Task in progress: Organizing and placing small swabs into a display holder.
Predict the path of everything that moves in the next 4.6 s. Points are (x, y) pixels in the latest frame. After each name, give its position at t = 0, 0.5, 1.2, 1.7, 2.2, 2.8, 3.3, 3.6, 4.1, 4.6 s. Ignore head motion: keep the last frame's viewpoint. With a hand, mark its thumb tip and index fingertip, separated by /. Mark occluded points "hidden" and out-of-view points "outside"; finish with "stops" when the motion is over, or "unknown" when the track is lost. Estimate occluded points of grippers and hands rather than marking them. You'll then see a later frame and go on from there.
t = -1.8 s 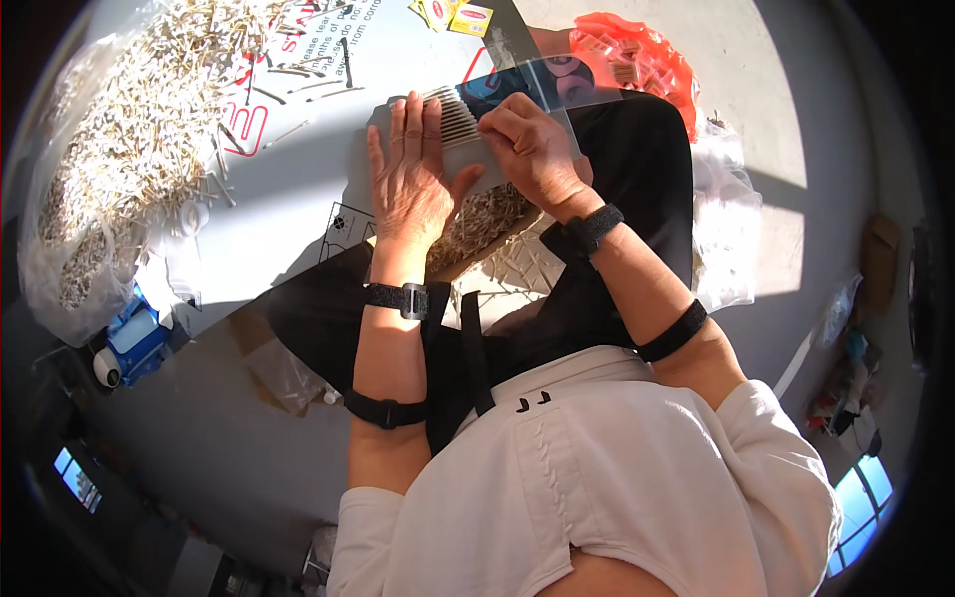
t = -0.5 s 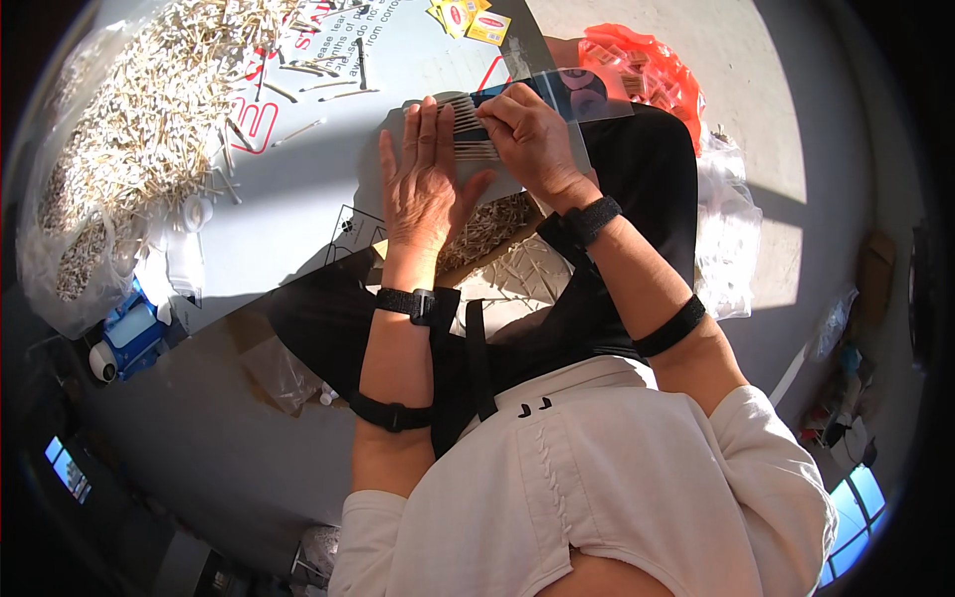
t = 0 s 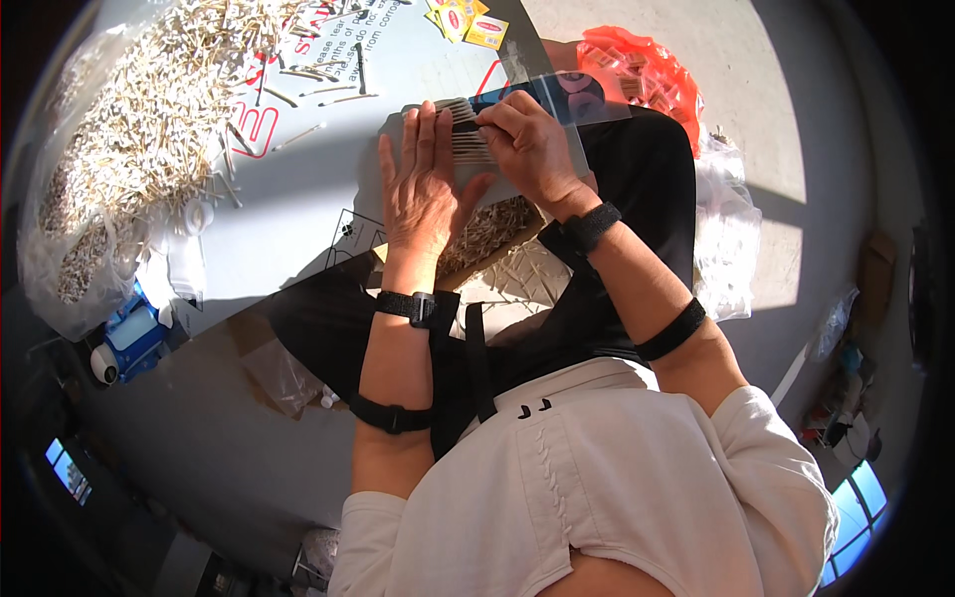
first bunch of cotton swabs: (458, 131) (454, 131) (462, 137) (460, 142) (462, 126) (467, 123) (505, 106) (520, 102) stops
small clear plastic bag: (586, 97) (586, 97) (586, 97) (586, 97) (586, 97) (574, 96) (559, 92) (539, 92) stops
single cotton swab: hidden hidden (457, 100) (415, 81) stops
left hand: (490, 176)/(442, 112) (488, 175)/(440, 111) (486, 178)/(442, 113) (473, 167)/(441, 110) (490, 157)/(443, 104) (497, 152)/(447, 99) (535, 136)/(487, 79) (549, 128)/(490, 78) unknown
right hand: (484, 129)/(481, 120) (478, 124)/(476, 118) (467, 101)/(464, 98) (488, 154)/(464, 115) (483, 127)/(477, 81) (549, 103)/(555, 99) (529, 105)/(532, 107) (540, 100)/(548, 101) stops

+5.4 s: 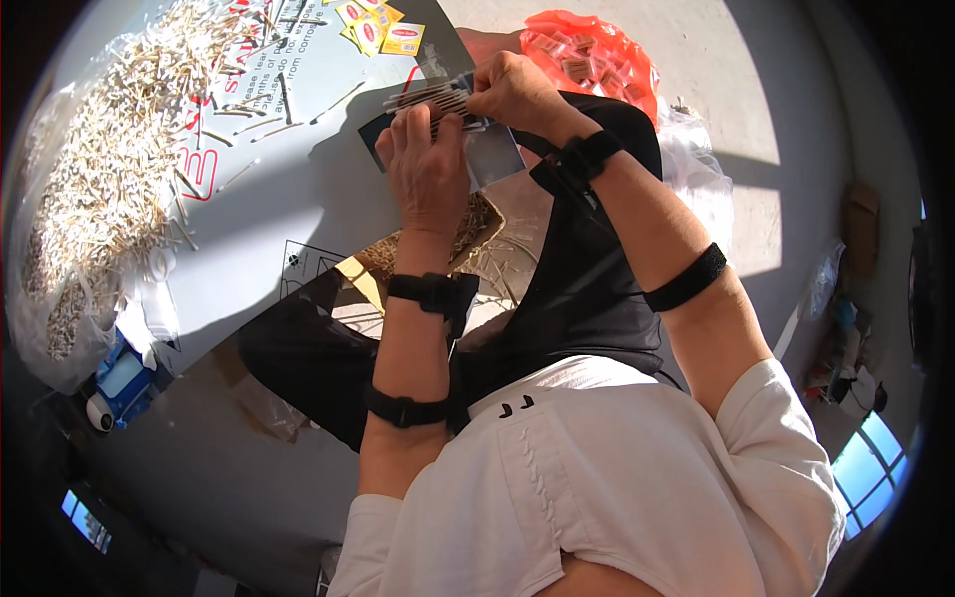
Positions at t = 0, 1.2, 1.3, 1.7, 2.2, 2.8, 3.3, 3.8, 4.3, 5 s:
first bunch of cotton swabs: (437, 104) (457, 104) (450, 100) (460, 102) (463, 104) (471, 103) (461, 102) (471, 100) stops
dark blue flat strip: (428, 118) (428, 118) (428, 118) (428, 118) (454, 106) (472, 103) (470, 102) stops
small clear plastic bag: (469, 96) (468, 95) (465, 94) (466, 94) (494, 90) (506, 90) (507, 86) stops
left hand: (465, 135)/(456, 114) (465, 119)/(455, 111) (467, 115)/(434, 78) (498, 131)/(437, 76) (430, 90)/(374, 67) (465, 134)/(437, 92) (461, 131)/(459, 114) unknown
right hand: (471, 100)/(487, 98) (465, 108)/(484, 103) (466, 108)/(483, 103) (472, 105)/(481, 101) (519, 68)/(505, 82) (500, 82)/(490, 90) (487, 96)/(486, 94) (478, 90)/(476, 92) (486, 77)/(480, 84) (491, 85)/(485, 87)

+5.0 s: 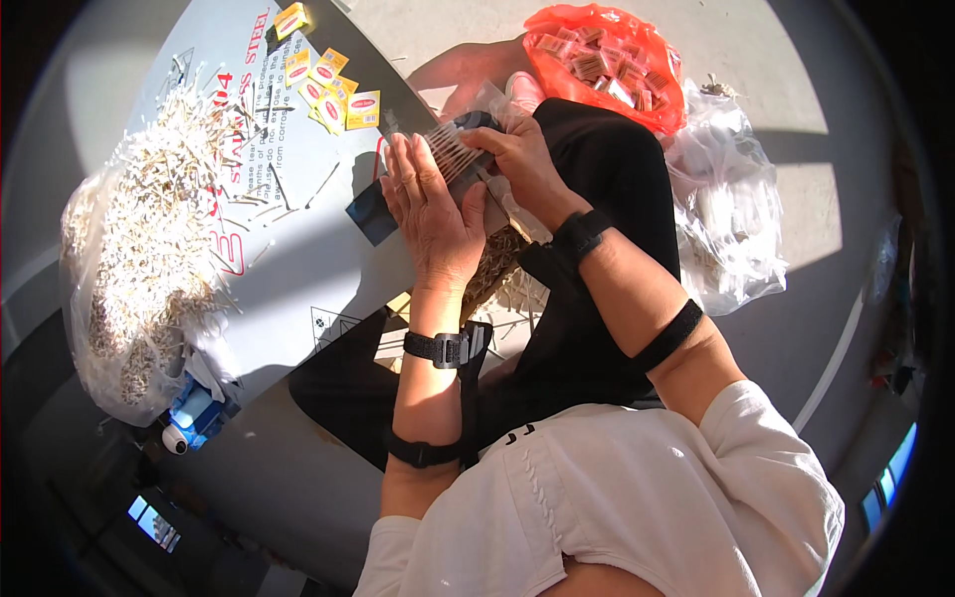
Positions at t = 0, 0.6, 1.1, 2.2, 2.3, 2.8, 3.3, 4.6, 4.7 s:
left hand: (493, 184)/(415, 135) (439, 178)/(408, 143) (430, 167)/(426, 166) (427, 153)/(422, 159) (425, 155)/(423, 160) (431, 155)/(432, 156) (437, 168)/(436, 170) (451, 183)/(433, 146) (453, 182)/(428, 144)

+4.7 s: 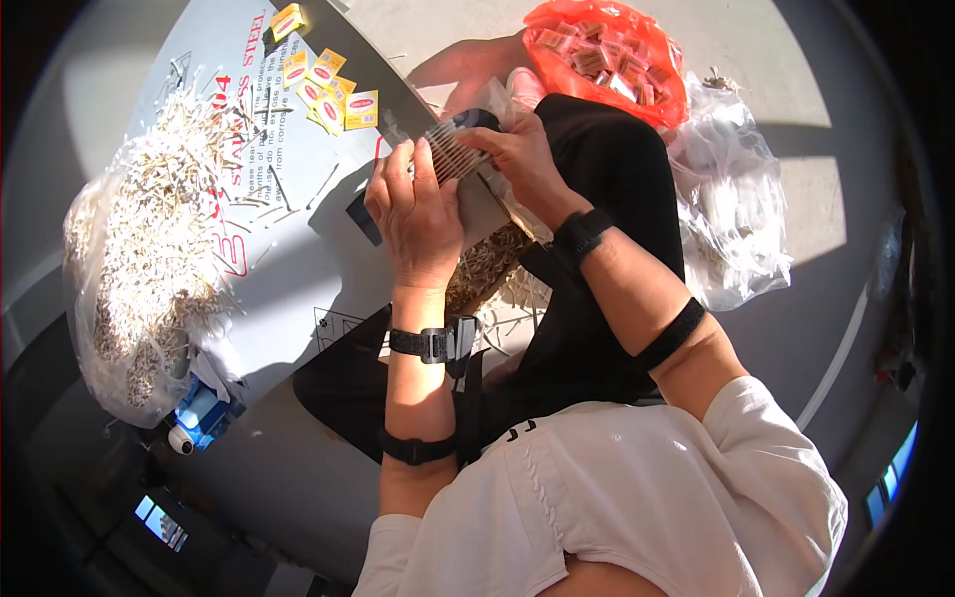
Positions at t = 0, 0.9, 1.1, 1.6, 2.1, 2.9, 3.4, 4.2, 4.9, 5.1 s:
yellow label card: (360, 109) (360, 109) (360, 109) (360, 109) (361, 115) (430, 172) (406, 184) (411, 166) (442, 154) (444, 152)
left hand: (452, 181)/(426, 143) (465, 179)/(384, 149) (465, 178)/(384, 148) (425, 162)/(364, 137) (363, 126)/(346, 131) (431, 181)/(423, 167) (397, 185)/(403, 203) (402, 177)/(401, 196) (429, 157)/(431, 180) (434, 158)/(429, 179)
right hand: (458, 123)/(460, 131) (461, 114)/(453, 129) (459, 115)/(453, 128) (456, 127)/(453, 137) (456, 124)/(451, 140) (451, 184)/(463, 187) (488, 102)/(499, 112) (457, 126)/(455, 132) stops

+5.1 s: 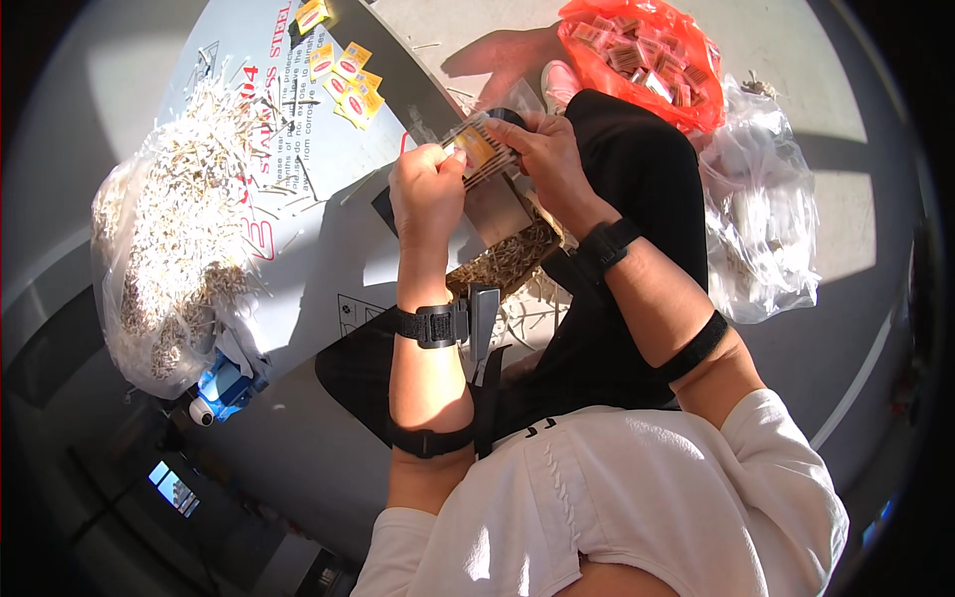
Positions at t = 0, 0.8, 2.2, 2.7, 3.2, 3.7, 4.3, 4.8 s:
second bunch of cotton swabs: hidden hidden hidden (339, 222) (339, 222) (333, 221) (309, 221) (309, 221)
single cotton swab: (355, 188) (355, 188) (299, 216) hidden hidden hidden hidden hidden
right hand: (489, 118)/(488, 132) (495, 110)/(491, 134) (402, 226)/(396, 221) (390, 228)/(387, 214) stops

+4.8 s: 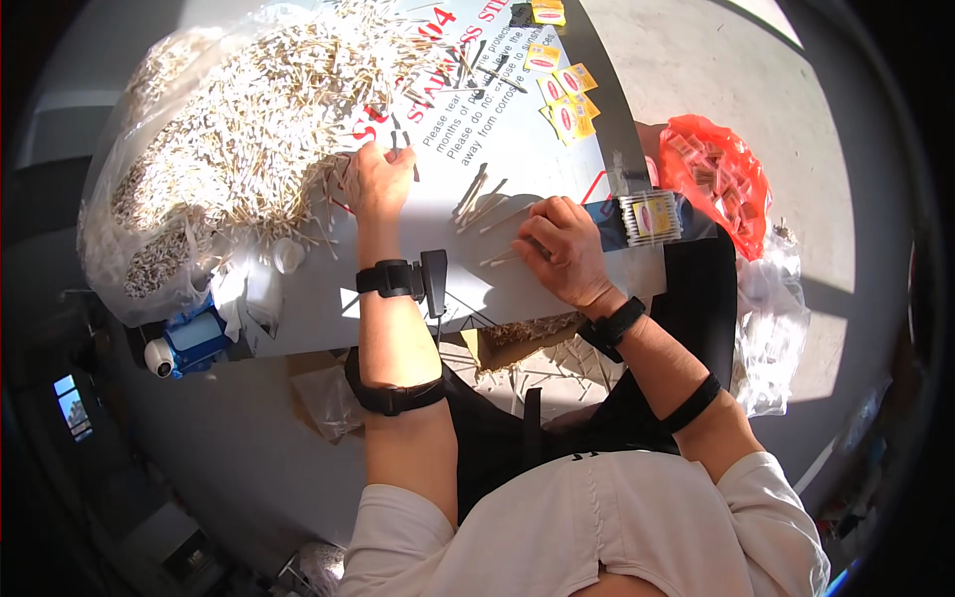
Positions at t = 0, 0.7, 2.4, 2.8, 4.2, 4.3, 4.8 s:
second bunch of cotton swabs: (477, 204) (477, 204) (477, 204) (477, 194) (513, 197) (532, 198) (542, 199)
left hand: (398, 161)/(392, 162) (459, 90)/(444, 68) (416, 175)/(423, 162) (423, 192)/(426, 186) (495, 186)/(487, 177) (509, 188)/(504, 179) (559, 232)/(518, 174)
right hand: (524, 246)/(532, 236) (520, 253)/(528, 242) (525, 246)/(529, 244) (527, 247)/(530, 244) (537, 263)/(539, 260) (544, 258)/(548, 257) (578, 239)/(579, 233)

